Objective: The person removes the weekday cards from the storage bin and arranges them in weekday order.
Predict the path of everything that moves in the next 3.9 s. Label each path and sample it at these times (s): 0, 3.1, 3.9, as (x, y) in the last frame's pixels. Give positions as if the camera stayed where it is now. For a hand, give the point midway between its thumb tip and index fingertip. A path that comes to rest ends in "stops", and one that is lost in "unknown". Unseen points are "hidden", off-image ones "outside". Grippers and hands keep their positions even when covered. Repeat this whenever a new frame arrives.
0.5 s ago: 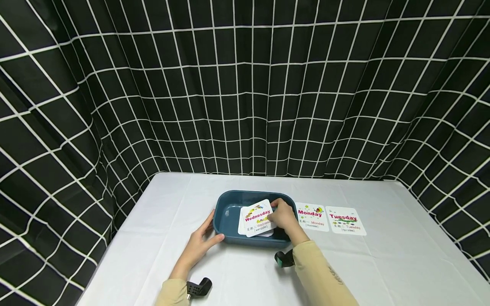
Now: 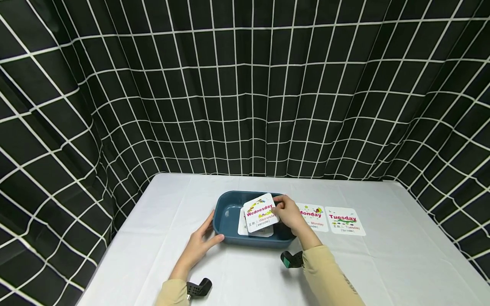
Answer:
Wednesday card: (261, 212) (377, 223) (380, 223)
right hand: (277, 204) (396, 210) (351, 199)

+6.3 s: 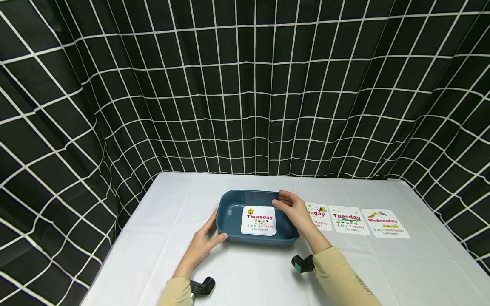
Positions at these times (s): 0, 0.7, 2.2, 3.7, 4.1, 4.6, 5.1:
Thursday card: (259, 220) (259, 220) (259, 220) (261, 219) (262, 218) (261, 215) (266, 206)
right hand: (281, 196) (274, 204) (275, 216) (278, 217) (279, 215) (277, 208) (282, 199)

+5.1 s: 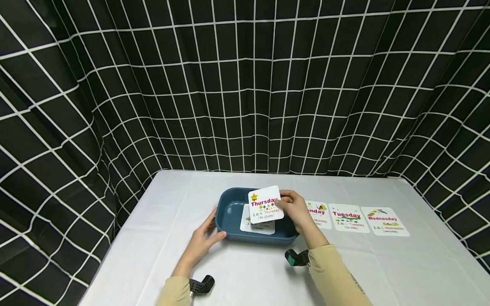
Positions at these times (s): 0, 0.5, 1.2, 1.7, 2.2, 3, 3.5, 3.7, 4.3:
Thursday card: (266, 205) (286, 204) (322, 217) (322, 240) (319, 245) stops
right hand: (281, 198) (304, 199) (344, 214) (341, 233) (339, 240) (338, 245) (338, 245) (339, 246) (340, 241)

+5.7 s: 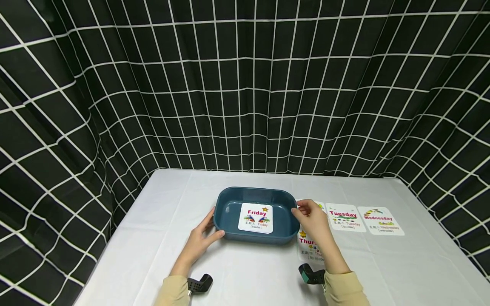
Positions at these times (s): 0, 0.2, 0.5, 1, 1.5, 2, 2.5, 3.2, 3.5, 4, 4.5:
right hand: (300, 207) (295, 202) (286, 197) (277, 197) (274, 200) (272, 205) (272, 210) (272, 213) (271, 215) stops

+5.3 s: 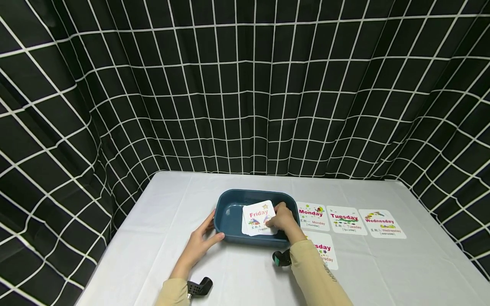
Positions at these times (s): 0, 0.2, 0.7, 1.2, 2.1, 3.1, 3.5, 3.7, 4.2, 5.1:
Friday card: (260, 218) (260, 217) (260, 216) (266, 208) (319, 212) (359, 248) (358, 251) stops
right hand: (277, 218) (277, 215) (275, 211) (282, 204) (337, 215) (382, 249) (380, 251) (380, 254) stops

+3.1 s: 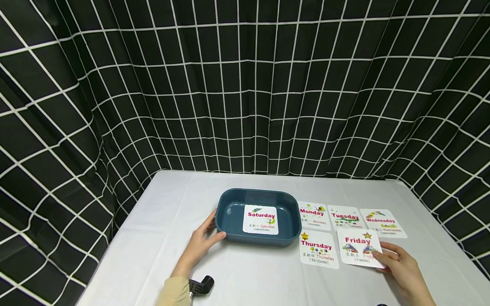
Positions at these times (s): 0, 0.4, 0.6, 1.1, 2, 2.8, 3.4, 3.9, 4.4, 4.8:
right hand: (383, 248) (382, 251) (381, 253) (380, 256) (378, 256) (361, 223) (322, 208) (297, 199) (281, 199) (275, 203)

